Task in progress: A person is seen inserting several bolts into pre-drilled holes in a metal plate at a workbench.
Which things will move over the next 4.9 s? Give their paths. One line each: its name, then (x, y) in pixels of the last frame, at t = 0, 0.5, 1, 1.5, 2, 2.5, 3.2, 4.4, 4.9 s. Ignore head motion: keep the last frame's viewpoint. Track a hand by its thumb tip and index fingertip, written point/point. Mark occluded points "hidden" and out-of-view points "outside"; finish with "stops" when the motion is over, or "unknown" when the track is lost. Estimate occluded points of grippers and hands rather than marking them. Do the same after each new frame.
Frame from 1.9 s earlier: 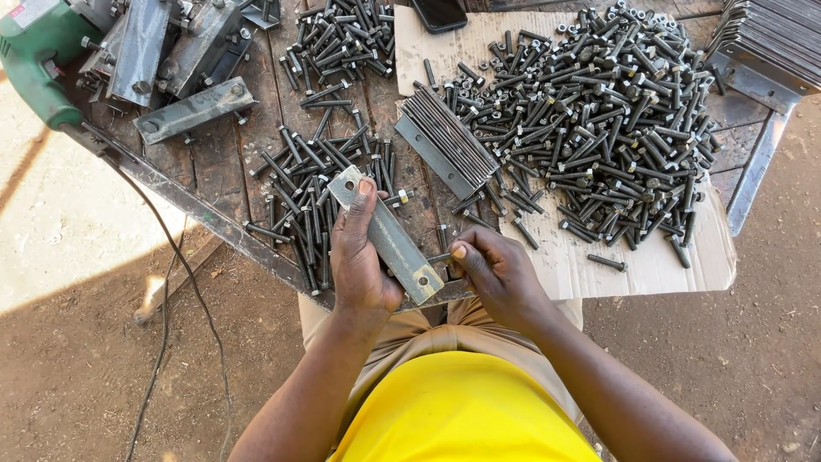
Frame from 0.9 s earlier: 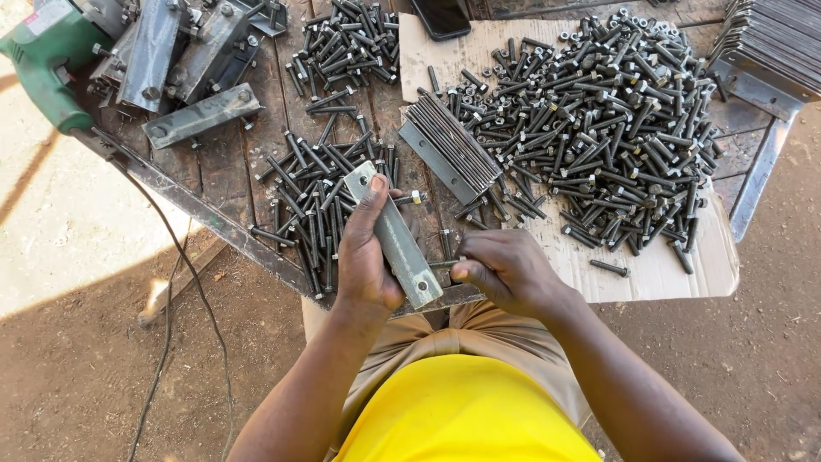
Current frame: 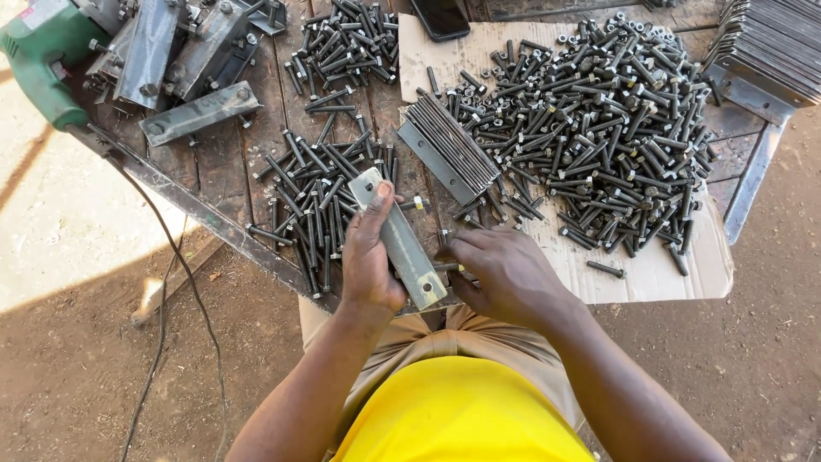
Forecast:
grey metal angle plate with holes: (398, 239) (392, 242) (393, 248) (402, 258) (413, 265) (412, 263) (433, 281) (402, 248) (402, 252)
dark hex bolt: (446, 267) (444, 269) (443, 277) (450, 282) (460, 295) (447, 292) hidden hidden hidden
dark hex bolt: hidden hidden hidden hidden hidden hidden (456, 223) (394, 193) (389, 202)
dark hex bolt: hidden hidden hidden hidden hidden hidden hidden (427, 287) (420, 304)
left hand: (383, 196)/(397, 206) (376, 189)/(390, 200) (380, 195)/(397, 209) (393, 210)/(408, 219) (407, 226)/(416, 224) (391, 228)/(379, 218) (417, 247)/(424, 220) (388, 204)/(389, 199) (410, 210)/(397, 197)
right hand: (441, 277)/(451, 264) (465, 241)/(460, 292) (457, 285)/(452, 266) (462, 282)/(458, 264) (519, 220)/(533, 205) (522, 207)/(520, 205) (456, 228)/(459, 217) (418, 321)/(424, 298) (510, 121)/(508, 117)

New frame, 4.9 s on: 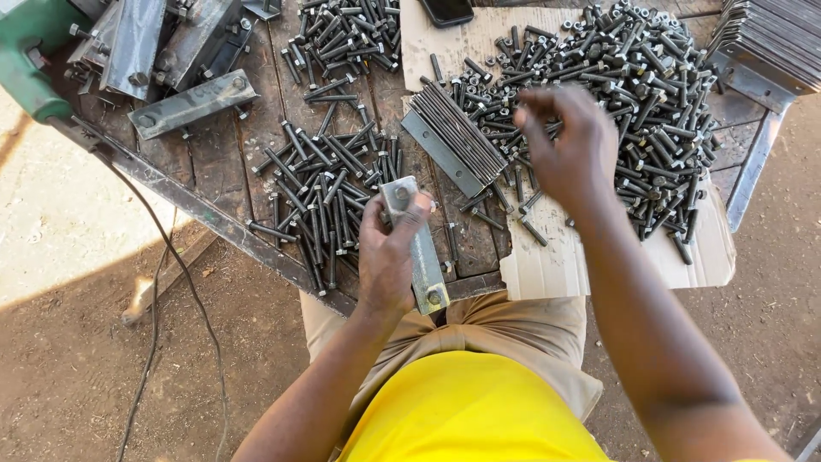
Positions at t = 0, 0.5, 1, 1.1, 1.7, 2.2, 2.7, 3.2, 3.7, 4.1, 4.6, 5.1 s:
grey metal angle plate with holes: (416, 245) (400, 237) (413, 244) (412, 243) (415, 227) (422, 228) (429, 229) (436, 232) (448, 237) (449, 235) (447, 236) (442, 234)
dark hex bolt: hidden hidden (446, 272) (444, 274) (434, 277) (433, 278) (436, 287) (442, 291) (446, 301) stops
dark hex bolt: (402, 194) (377, 187) (405, 191) (405, 191) (416, 183) (421, 181) (435, 193) (442, 198) (455, 209) (457, 205) (454, 207) (448, 204)
small silver hex nut: hidden hidden hidden hidden (512, 117) (472, 185) (459, 194) (465, 200) (477, 211) (474, 208) (472, 208) (466, 204)
left hand: (425, 202)/(408, 188) (414, 212)/(397, 200) (414, 209)/(370, 166) (416, 213)/(368, 168) (423, 218)/(395, 149) (436, 212)/(389, 146) (435, 218)/(408, 157) (437, 219)/(422, 155) (446, 225)/(433, 161) (448, 227)/(437, 163) (450, 228)/(439, 165) (442, 224)/(427, 162)
right hand: (524, 109)/(521, 105) (488, 70)/(483, 57) (510, 57)/(494, 56) (501, 56)/(496, 53) (520, 124)/(497, 113) (474, 195)/(469, 173) (457, 201)/(459, 183) (467, 206)/(468, 195) (484, 199)/(465, 232) (479, 228)/(480, 216) (479, 227)/(491, 230) (473, 228)/(470, 223)

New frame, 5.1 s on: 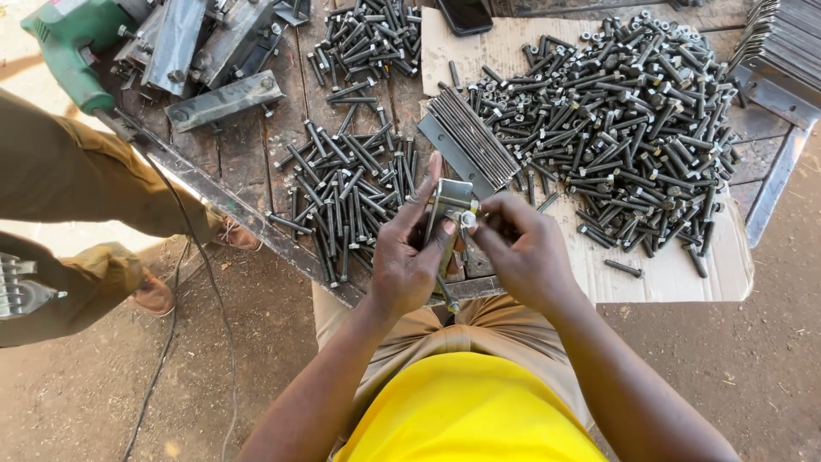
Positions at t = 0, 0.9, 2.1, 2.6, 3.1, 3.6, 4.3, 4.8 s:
grey metal angle plate with holes: (448, 231) (420, 220) (432, 225) (449, 239) (456, 239) (456, 236) (449, 220) (451, 222)
dark hex bolt: (445, 294) (438, 260) (453, 262) (469, 266) (479, 280) (478, 273) (469, 260) (473, 265)
dark hex bolt: (455, 203) (411, 164) (426, 170) (433, 179) (451, 190) (452, 183) (445, 167) (447, 173)
dark hex bolt: hidden hidden (446, 290) (463, 290) (471, 299) (467, 298) (460, 287) (465, 288)
small silver hex nut: (475, 205) (425, 162) (439, 168) (444, 176) (466, 187) (466, 180) (459, 163) (462, 170)
left hand: (448, 222)/(437, 161) (416, 187)/(381, 134) (430, 193)/(393, 143) (449, 202)/(412, 155) (460, 212)/(425, 162) (459, 203)/(424, 152) (451, 186)/(417, 135) (454, 193)/(417, 140)
right hand: (480, 229)/(478, 224) (482, 236)/(471, 237) (463, 284)/(467, 271) (487, 278)/(486, 290) (510, 285)/(500, 270) (493, 296)/(502, 290) (483, 274)/(491, 297) (484, 253)/(491, 304)

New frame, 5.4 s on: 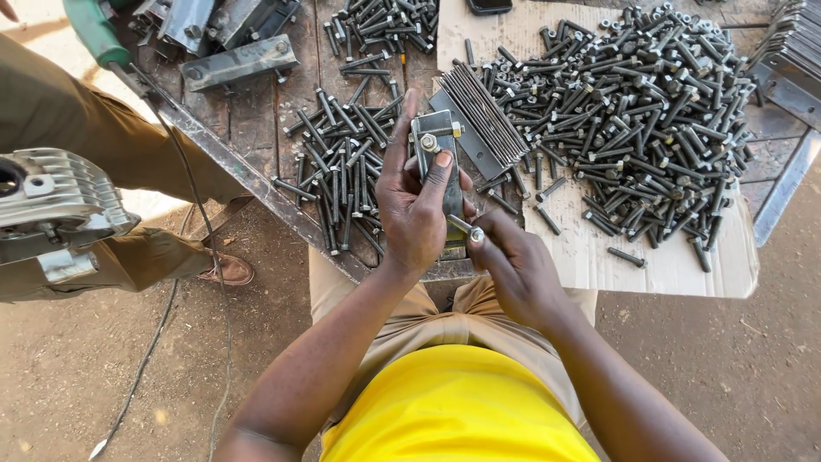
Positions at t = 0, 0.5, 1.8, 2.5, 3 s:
grey metal angle plate with holes: (443, 182) (443, 181) (446, 194) (448, 196) (452, 225)
dark hex bolt: (440, 132) (442, 133) (445, 143) (447, 173) (448, 192)
left hand: (447, 149)/(410, 89) (451, 154)/(412, 93) (450, 161)/(424, 108) (459, 204)/(427, 118) (463, 209)/(427, 155)
right hand: (476, 234)/(468, 254) (477, 230)/(479, 276) (463, 259)/(472, 253) (474, 241)/(465, 204) (451, 265)/(465, 210)

